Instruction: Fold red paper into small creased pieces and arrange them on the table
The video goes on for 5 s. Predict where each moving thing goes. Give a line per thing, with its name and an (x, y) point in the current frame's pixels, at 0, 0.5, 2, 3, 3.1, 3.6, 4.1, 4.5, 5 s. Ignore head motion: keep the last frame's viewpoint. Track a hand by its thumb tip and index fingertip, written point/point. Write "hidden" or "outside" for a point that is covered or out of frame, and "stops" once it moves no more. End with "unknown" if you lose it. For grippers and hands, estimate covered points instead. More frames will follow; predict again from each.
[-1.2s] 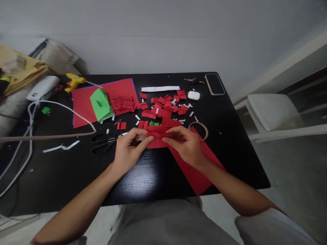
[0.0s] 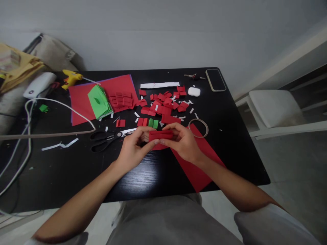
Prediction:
folded red paper piece: (160, 138) (159, 139) (155, 141) (154, 141) (155, 141) (156, 139) (157, 141) (157, 142) (157, 150)
left hand: (158, 141)/(155, 132) (157, 139)/(153, 130) (159, 138)/(155, 136) (159, 138)/(154, 139) (159, 139)/(155, 137) (158, 143)/(159, 143) (158, 143)/(158, 143) (156, 141)/(158, 142) (157, 140)/(157, 139)
right hand: (158, 141)/(163, 131) (158, 139)/(162, 131) (158, 137)/(159, 138) (162, 132)/(160, 135) (163, 133)/(161, 135) (162, 132)/(160, 133) (161, 133)/(160, 134) (160, 136)/(158, 136) (159, 140)/(157, 140)

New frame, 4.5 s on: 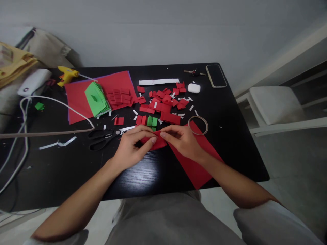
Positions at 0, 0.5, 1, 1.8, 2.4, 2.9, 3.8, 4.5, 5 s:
folded red paper piece: (156, 140) (156, 147) (156, 150) (155, 152) (155, 143) (158, 130) (155, 132) (154, 136) (154, 137)
left hand: (155, 139)/(158, 140) (156, 138)/(156, 137) (156, 139)/(156, 139) (155, 141)/(155, 142) (155, 137)/(154, 134) (147, 131)/(140, 121) (151, 133)/(148, 131) (157, 136)/(150, 130) (156, 134)/(149, 131)
right hand: (159, 134)/(157, 134) (158, 137)/(156, 138) (158, 140)/(156, 142) (158, 143)/(157, 145) (159, 136)/(159, 138) (168, 128)/(162, 127) (160, 135)/(162, 130) (158, 133)/(163, 128) (161, 132)/(162, 133)

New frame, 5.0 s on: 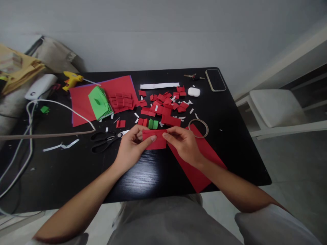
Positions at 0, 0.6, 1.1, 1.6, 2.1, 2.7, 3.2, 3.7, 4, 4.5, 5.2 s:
folded red paper piece: (155, 140) (158, 142) (159, 141) (159, 134) (161, 133) (157, 133) (156, 135) (156, 131) stops
left hand: (157, 137)/(150, 134) (158, 138)/(154, 139) (153, 134)/(153, 139) (158, 138)/(154, 131) (151, 139)/(154, 138) (153, 141)/(156, 134) (151, 140)/(152, 134) (150, 138)/(152, 132) (153, 139)/(152, 134) (155, 140)/(151, 137) (154, 137)/(151, 134)
right hand: (162, 134)/(163, 136) (157, 141)/(161, 136) (157, 139)/(162, 136) (162, 136)/(166, 127) (161, 138)/(162, 125) (161, 142)/(161, 136) (163, 141)/(164, 132) (161, 140)/(163, 130) (161, 142)/(163, 133) (160, 140)/(163, 136) (160, 138)/(164, 129)

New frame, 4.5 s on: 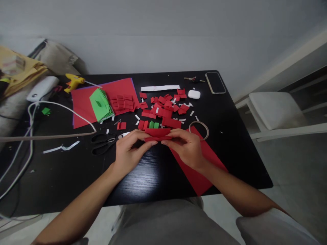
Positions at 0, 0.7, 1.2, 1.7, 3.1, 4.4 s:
left hand: (156, 142)/(152, 140) (154, 139)/(152, 136) (157, 138)/(149, 136) (158, 139)/(148, 130) (162, 143)/(158, 138) (159, 143)/(154, 133)
right hand: (161, 142)/(164, 138) (161, 141)/(165, 132) (161, 139)/(171, 139) (161, 139)/(173, 133) (162, 136)/(167, 131) (161, 138)/(168, 129)

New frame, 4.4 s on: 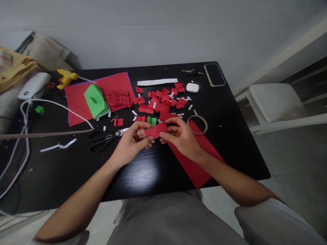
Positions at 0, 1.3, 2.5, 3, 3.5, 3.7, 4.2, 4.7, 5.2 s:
left hand: (156, 138)/(151, 128) (156, 136)/(149, 127) (157, 140)/(152, 129) (157, 136)/(153, 129) (159, 141)/(154, 133) (155, 136)/(153, 130) (156, 137)/(155, 131) (157, 139)/(154, 130) (159, 142)/(149, 135)
right hand: (158, 133)/(166, 124) (157, 136)/(166, 124) (157, 136)/(164, 125) (156, 140)/(160, 124) (157, 138)/(160, 123) (160, 136)/(160, 122) (158, 137)/(160, 122) (156, 142)/(158, 125) (155, 141)/(164, 132)

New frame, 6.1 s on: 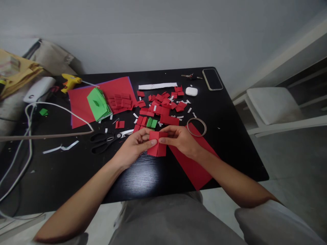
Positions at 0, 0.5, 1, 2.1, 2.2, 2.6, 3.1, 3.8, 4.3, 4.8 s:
folded red paper piece: (157, 143) (158, 142) (157, 138) (159, 141) (159, 141) (158, 142) (156, 144) (153, 145) (156, 134) (156, 134)
left hand: (158, 141)/(156, 137) (162, 147)/(155, 138) (157, 145)/(149, 138) (155, 143)/(150, 141) (156, 142)/(150, 140) (157, 142)/(152, 139) (157, 142)/(153, 136) (156, 137)/(150, 133) (154, 138)/(151, 130) (154, 140)/(152, 133)
right hand: (157, 142)/(158, 134) (156, 143)/(158, 135) (158, 143)/(159, 137) (157, 143)/(158, 131) (158, 141)/(158, 132) (158, 141)/(157, 132) (158, 144)/(157, 133) (158, 146)/(158, 144) (159, 140)/(161, 134) (159, 143)/(159, 126)

